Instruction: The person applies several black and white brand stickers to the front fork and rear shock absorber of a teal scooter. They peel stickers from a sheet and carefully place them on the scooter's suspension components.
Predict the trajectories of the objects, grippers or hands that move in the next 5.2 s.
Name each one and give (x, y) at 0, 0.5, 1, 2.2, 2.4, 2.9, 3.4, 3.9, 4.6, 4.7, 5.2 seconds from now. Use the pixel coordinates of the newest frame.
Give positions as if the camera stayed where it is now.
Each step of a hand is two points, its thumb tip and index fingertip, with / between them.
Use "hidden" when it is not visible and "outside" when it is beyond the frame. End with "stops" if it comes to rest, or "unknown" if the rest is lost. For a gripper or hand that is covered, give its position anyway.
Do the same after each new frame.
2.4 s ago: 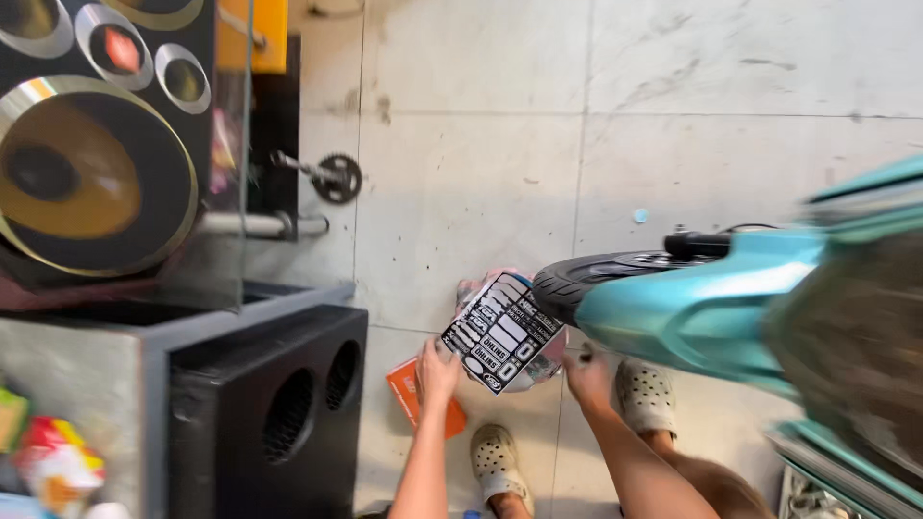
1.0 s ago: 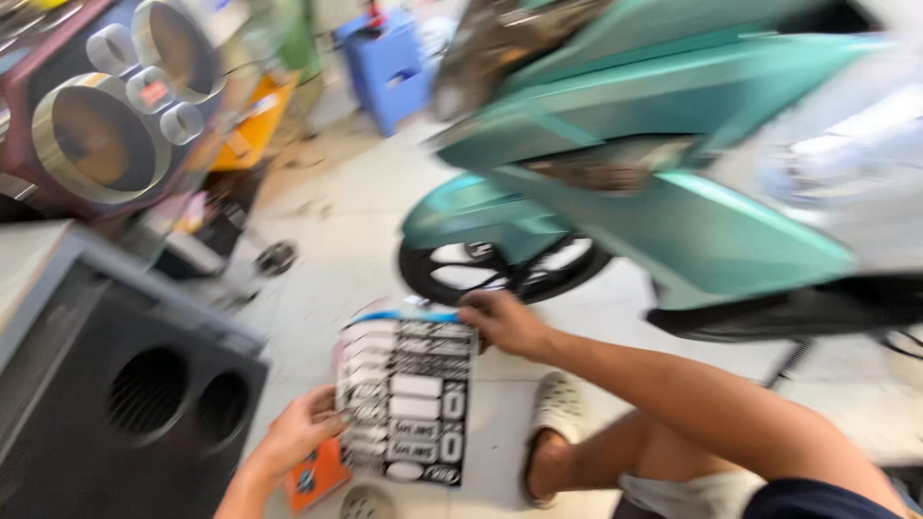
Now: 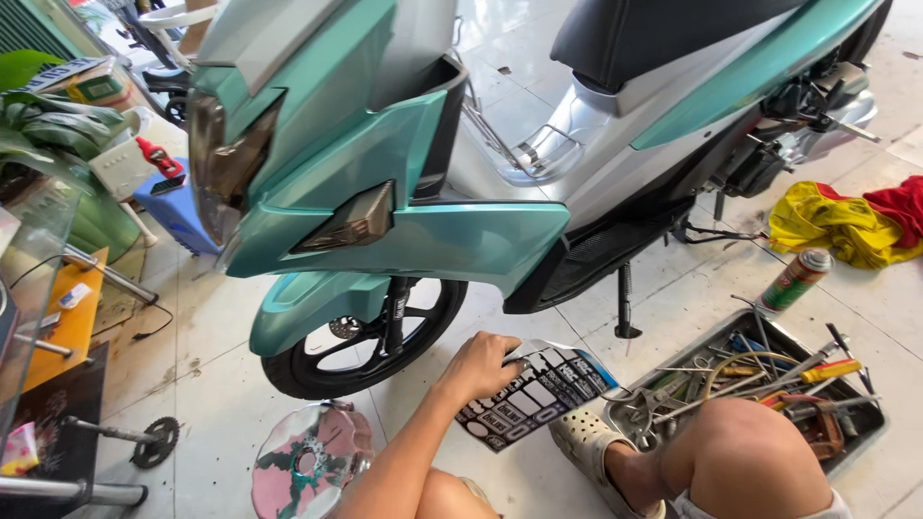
black and white sticker sheet: (531, 394) (509, 393) (482, 388) (466, 367) (466, 355) (468, 360) (462, 368) (447, 368) (444, 376) stops
left hand: (520, 361)/(516, 357) (493, 368)/(492, 363) (456, 365)/(448, 367) (418, 353)/(414, 352) (419, 358)/(411, 353) (326, 359)/(364, 365) (416, 386)/(407, 377) (394, 384)/(391, 376) (392, 392)/(388, 388) stops

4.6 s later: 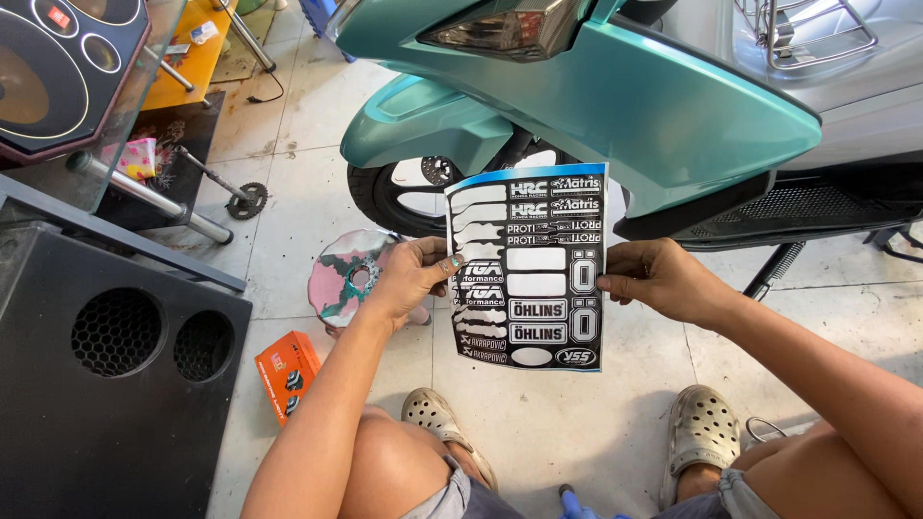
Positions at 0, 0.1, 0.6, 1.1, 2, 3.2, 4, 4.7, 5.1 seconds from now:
left hand: (467, 257)/(463, 251) (467, 258)/(464, 252) (470, 258)/(466, 253) (469, 257)/(467, 254) (466, 266)/(462, 266) (463, 267)/(457, 275) (474, 275)/(461, 254) (474, 277)/(443, 234) (477, 283)/(453, 249)

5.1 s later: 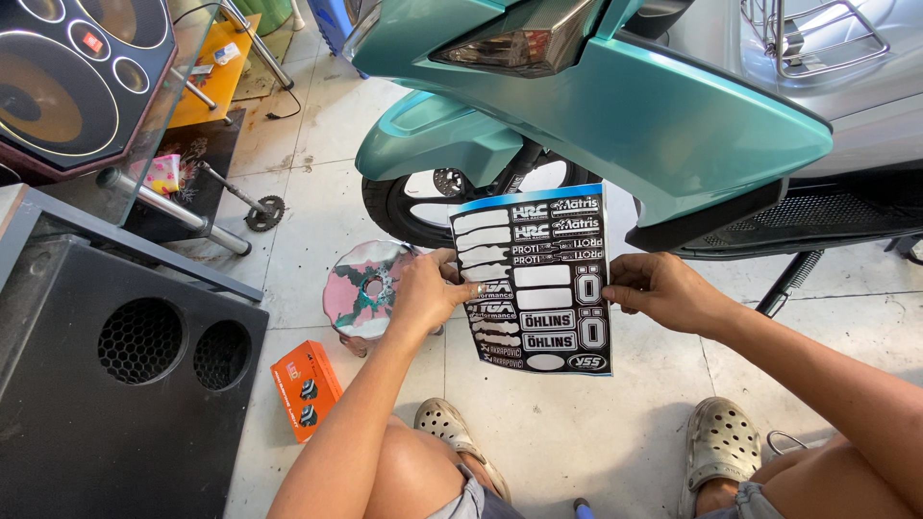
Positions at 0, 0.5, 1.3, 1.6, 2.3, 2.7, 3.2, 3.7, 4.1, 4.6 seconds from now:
left hand: (487, 293)/(463, 259) (477, 291)/(457, 255) (476, 292)/(455, 257) (474, 292)/(454, 256) (487, 282)/(467, 269) (503, 272)/(490, 254) (499, 296)/(486, 270) (501, 329)/(493, 290) (503, 337)/(495, 300) (503, 333)/(496, 297)
right hand: (605, 295)/(603, 289) (604, 296)/(604, 290) (607, 294)/(605, 289) (609, 293)/(606, 288) (610, 292)/(607, 287) (605, 294)/(603, 289) (616, 280)/(613, 276) (618, 277)/(614, 274) (619, 273)/(616, 267) (620, 275)/(617, 264)

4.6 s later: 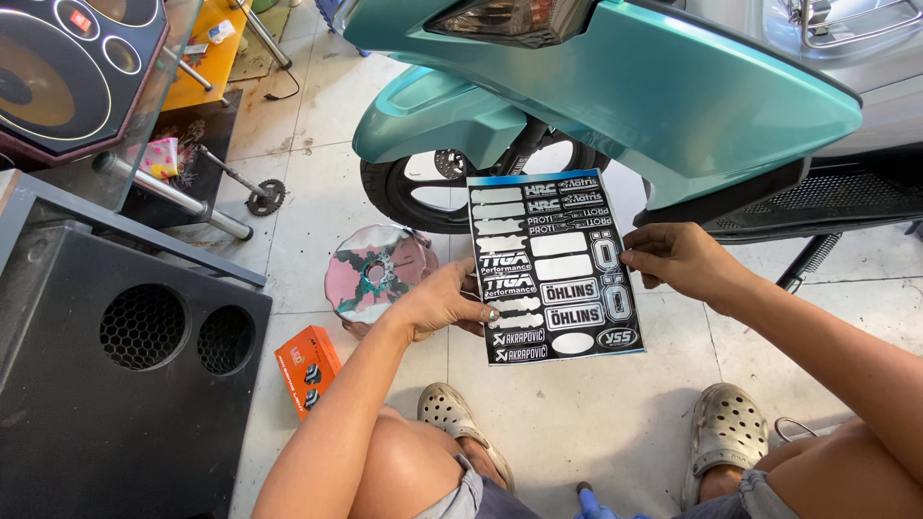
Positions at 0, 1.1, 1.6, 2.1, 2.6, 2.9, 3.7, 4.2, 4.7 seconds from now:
black and white sticker sheet: (555, 267) (489, 304) (270, 294) outside outside outside outside outside outside
left hand: (508, 321)/(501, 283) (471, 299)/(471, 301) (261, 340)/(257, 330) outside outside outside outside outside outside
right hand: (629, 260)/(626, 249) (634, 321)/(620, 307) (335, 381)/(369, 360) outside outside outside outside outside outside

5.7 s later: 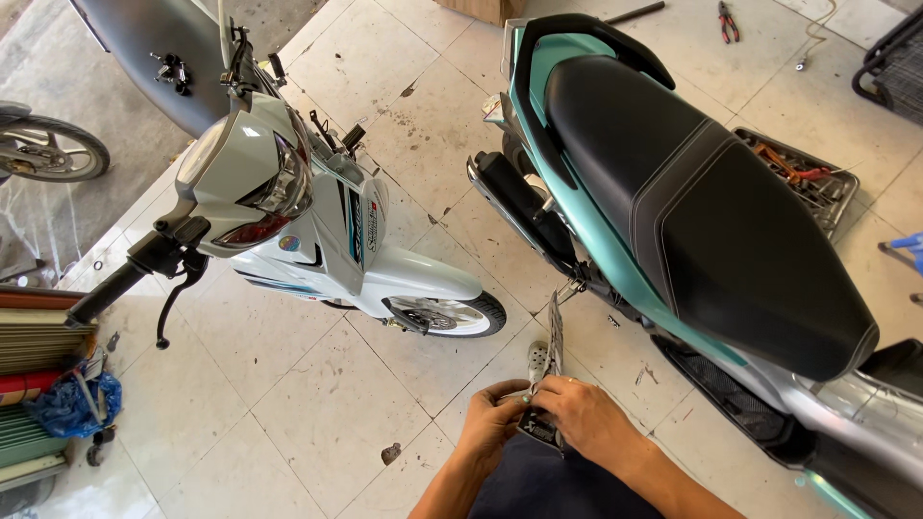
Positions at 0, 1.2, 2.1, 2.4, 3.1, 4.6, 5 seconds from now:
black and white sticker sheet: (551, 375) (561, 306) (478, 229) (475, 218) (495, 248) (497, 256) (496, 265)
left hand: (533, 398)/(530, 386) (546, 326)/(542, 317) (470, 262)/(471, 260) (464, 252)/(467, 251) (486, 272)/(489, 266) (477, 271)/(477, 265) (465, 270)/(467, 263)
right hand: (543, 410)/(529, 405) (559, 342)/(553, 330) (477, 278)/(476, 266) (472, 263)/(466, 244) (490, 276)/(489, 275) (482, 276)/(480, 273) (495, 268)/(495, 266)

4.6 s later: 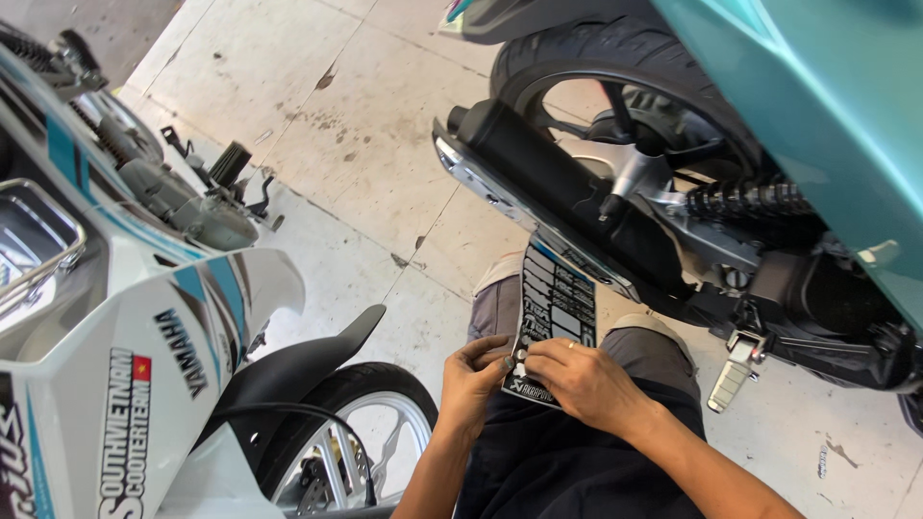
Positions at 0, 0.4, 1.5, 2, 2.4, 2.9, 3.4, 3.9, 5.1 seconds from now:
black and white sticker sheet: (555, 320) (551, 337) (542, 347) (532, 338) stops
small black and white logo sticker: (521, 360) (561, 347) (561, 308) (568, 312) (591, 330) (586, 335) (579, 339) (574, 257) (522, 142)
left hand: (514, 359)/(508, 339) (486, 358)/(485, 338) (486, 349)/(472, 307) (646, 190)/(639, 140) (641, 169)/(637, 122) (567, 142)/(563, 106) (623, 176)/(611, 148) (515, 142)/(510, 134) (513, 132)/(500, 116)
right hand: (532, 372)/(525, 367) (557, 349)/(557, 344) (564, 318)/(565, 294) (568, 323)/(572, 301) (597, 336)/(596, 322) (591, 344)/(590, 327) (586, 342)/(584, 326) (573, 280)/(575, 246) (540, 155)/(545, 150)

